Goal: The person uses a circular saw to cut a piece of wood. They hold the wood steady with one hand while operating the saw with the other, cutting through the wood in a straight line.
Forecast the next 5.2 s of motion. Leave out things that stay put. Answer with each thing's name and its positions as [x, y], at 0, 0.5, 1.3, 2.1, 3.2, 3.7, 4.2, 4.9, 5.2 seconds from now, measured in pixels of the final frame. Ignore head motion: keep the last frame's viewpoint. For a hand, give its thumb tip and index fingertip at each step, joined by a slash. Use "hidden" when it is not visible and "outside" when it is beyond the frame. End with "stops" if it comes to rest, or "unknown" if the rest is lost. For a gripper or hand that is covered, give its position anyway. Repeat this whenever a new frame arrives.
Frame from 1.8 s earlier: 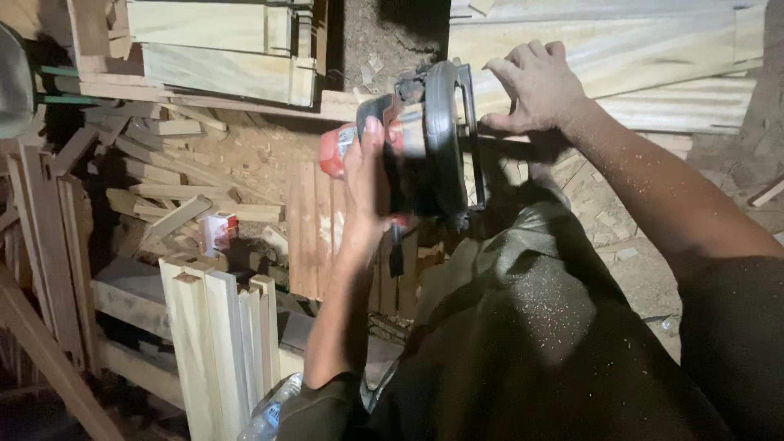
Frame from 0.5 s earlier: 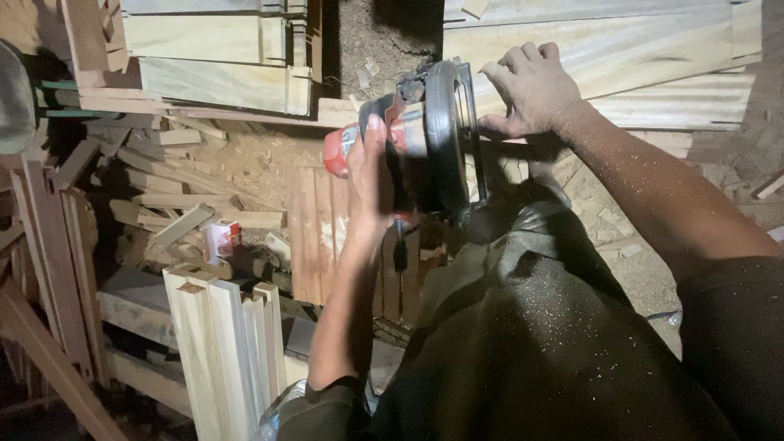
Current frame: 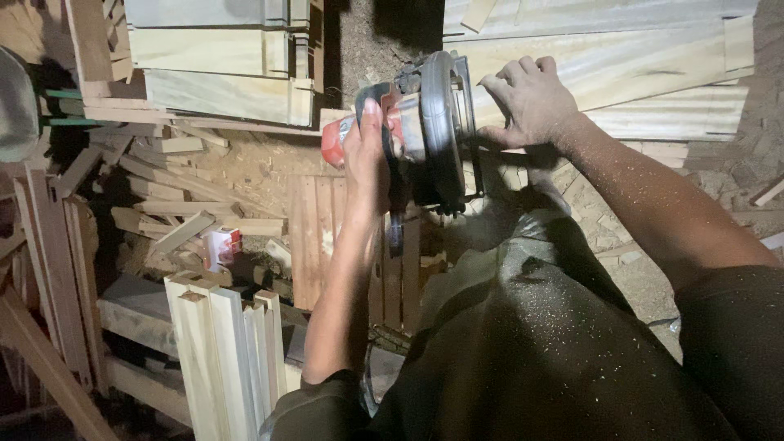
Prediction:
pale slotted wooden plank: [595, 77] [592, 84] [596, 94] [590, 69] hidden hidden hidden hidden hidden
left hand: [366, 100]/[395, 114] [362, 75]/[390, 106] [340, 123]/[373, 141] [358, 183]/[381, 163] [388, 226]/[377, 215] [368, 199]/[367, 186] [389, 198]/[400, 185] [458, 215]/[430, 177] [439, 171]/[451, 170]
right hand: [484, 134]/[490, 81] [484, 141]/[489, 89] [519, 143]/[517, 78] [582, 64]/[588, 63] unknown

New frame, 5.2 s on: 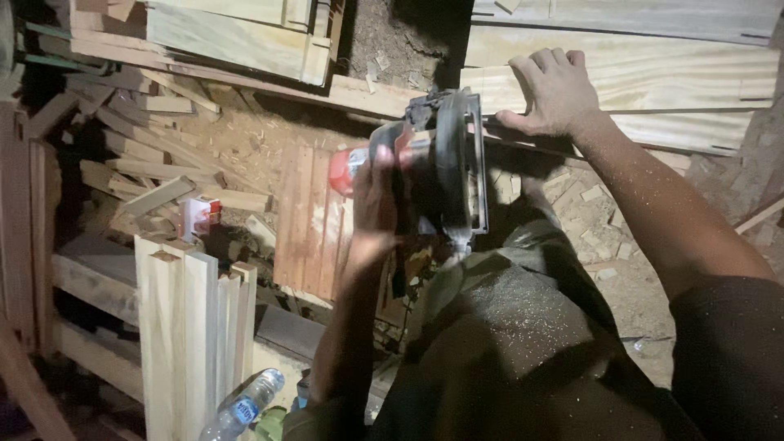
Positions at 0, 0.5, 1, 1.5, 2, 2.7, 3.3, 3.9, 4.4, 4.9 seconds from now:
pale slotted wooden plank: [619, 81] [629, 85] [632, 83] [636, 88] [635, 90] [633, 91] [636, 89] [636, 92] stops
left hand: [382, 157]/[401, 157] [395, 129]/[425, 124] [393, 120]/[431, 103] [401, 117]/[428, 106] [405, 107]/[430, 99] [400, 98]/[423, 113] [399, 90]/[426, 96] [403, 80]/[428, 91] [402, 65]/[426, 92] [401, 62]/[422, 91]

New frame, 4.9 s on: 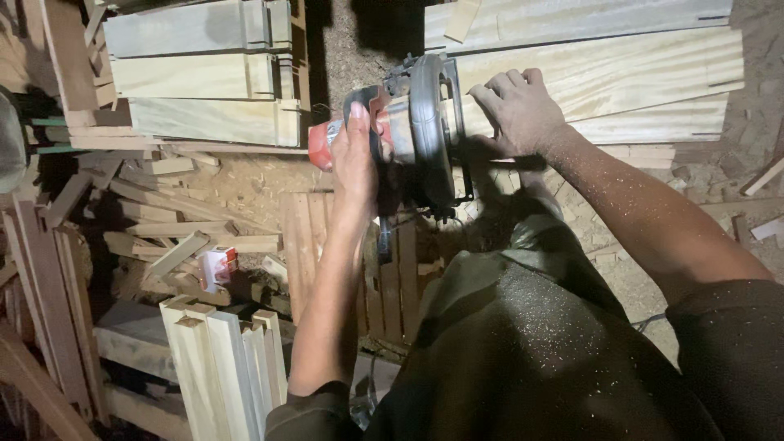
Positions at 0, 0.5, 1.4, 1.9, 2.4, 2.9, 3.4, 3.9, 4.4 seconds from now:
pale slotted wooden plank: [588, 88] [582, 88] [609, 97] [591, 103] [592, 98] [588, 102] [591, 93] [586, 89] [583, 83]
left hand: [353, 106]/[380, 126] [348, 107]/[376, 127] [414, 64]/[437, 73] [350, 102]/[380, 120] [331, 139]/[362, 154] [310, 207]/[338, 189] [306, 230]/[332, 211] [369, 238]/[358, 200] [382, 187]/[381, 170]
right hand: [473, 141]/[477, 91] [474, 143]/[473, 93] [505, 148]/[514, 93] [479, 161]/[480, 112] [481, 155]/[480, 99] [504, 142]/[496, 83] [507, 121]/[506, 77] [485, 123]/[488, 83] [477, 140]/[479, 82]

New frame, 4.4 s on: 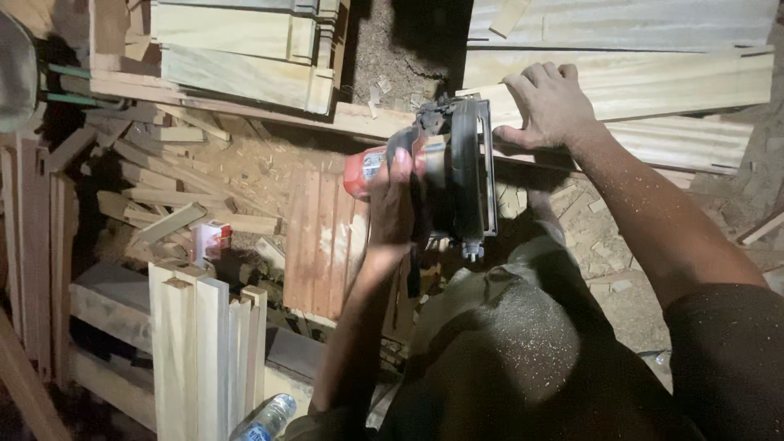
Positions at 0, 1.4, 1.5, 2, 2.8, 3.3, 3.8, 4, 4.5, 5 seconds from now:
pale slotted wooden plank: [615, 94] [618, 94] [617, 93] [617, 95] [617, 98] [617, 102] [617, 109] [612, 110] [623, 119] [757, 183]
left hand: [405, 164]/[405, 148] [398, 129]/[429, 122] [397, 126]/[429, 127] [396, 122]/[427, 132] [393, 113]/[423, 118] [391, 103]/[416, 115] [393, 87]/[420, 105] [392, 79]/[415, 112] [377, 78]/[404, 110] [366, 123]/[392, 139]
right hand: [500, 137]/[511, 80] [496, 139]/[509, 87] [496, 139]/[508, 87] [495, 140]/[508, 87] [496, 144]/[507, 90] [494, 144]/[506, 91] [498, 149]/[508, 99] [498, 153]/[507, 101] [539, 163]/[546, 111] outside/[779, 94]

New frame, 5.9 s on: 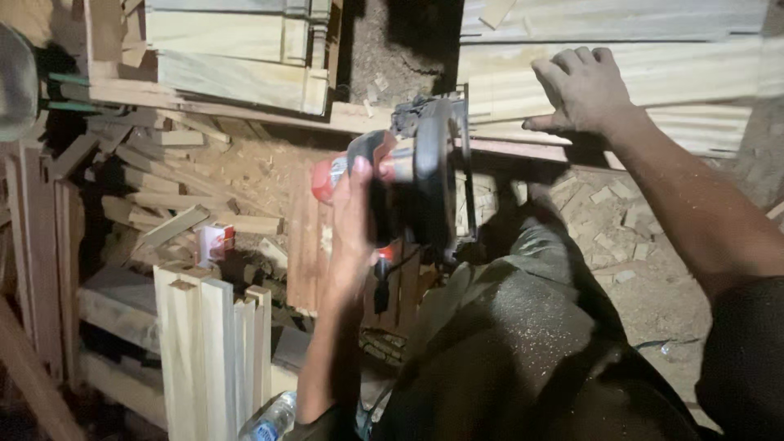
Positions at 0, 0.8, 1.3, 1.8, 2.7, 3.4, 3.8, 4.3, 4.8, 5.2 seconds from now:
pale slotted wooden plank: [619, 81] [607, 78] [605, 82] [607, 82] [606, 84] [605, 86] [605, 88] stops
left hand: [355, 165]/[383, 148] [389, 141]/[426, 137] [387, 135]/[418, 132] [386, 133]/[413, 126] [387, 124]/[410, 115] [383, 118]/[410, 110] [382, 115]/[407, 107] [380, 106]/[406, 127] [379, 98]/[410, 98] [380, 85]/[405, 110]
right hand: [525, 127]/[542, 60] [496, 130]/[506, 72] [495, 133]/[505, 73] [494, 132]/[506, 73] [495, 134]/[508, 76] [496, 137]/[506, 81] [500, 137]/[507, 83] [507, 140]/[505, 84] [509, 157]/[507, 84] [503, 165]/[506, 90]

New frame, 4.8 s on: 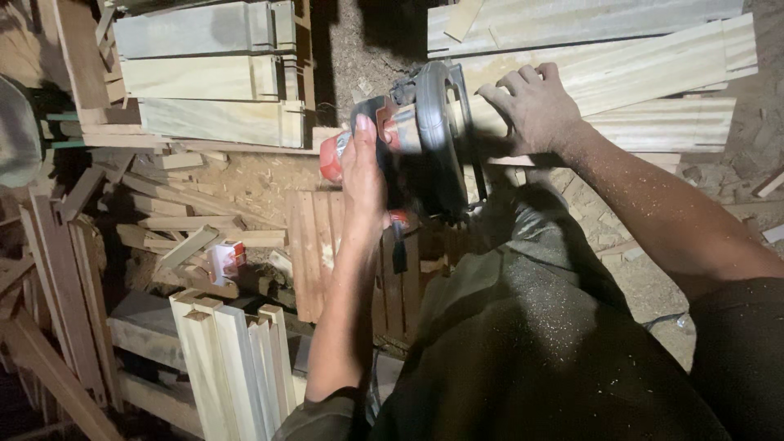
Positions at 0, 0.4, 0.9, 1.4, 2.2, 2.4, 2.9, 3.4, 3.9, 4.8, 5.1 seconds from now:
pale slotted wooden plank: [583, 86] [583, 91] [572, 98] [614, 69] [634, 75] [634, 45] [619, 44] [623, 49] [623, 55] stops
left hand: [358, 120]/[390, 116] [358, 108]/[387, 127] [342, 81]/[373, 114] [340, 141]/[375, 151] [366, 160]/[386, 146] [369, 161]/[391, 143] [382, 152]/[414, 158] [393, 133]/[433, 134] [397, 125]/[427, 111] [394, 121]/[420, 103] [394, 116]/[417, 102]
right hand: [497, 161]/[486, 90] [492, 170]/[486, 96] [489, 151]/[473, 106] [500, 134]/[497, 75] [563, 118]/[546, 61] [539, 78]/[544, 27] [512, 116]/[507, 59] [501, 115]/[505, 54] [502, 113]/[506, 53] [503, 117]/[509, 58] [502, 117]/[507, 60]

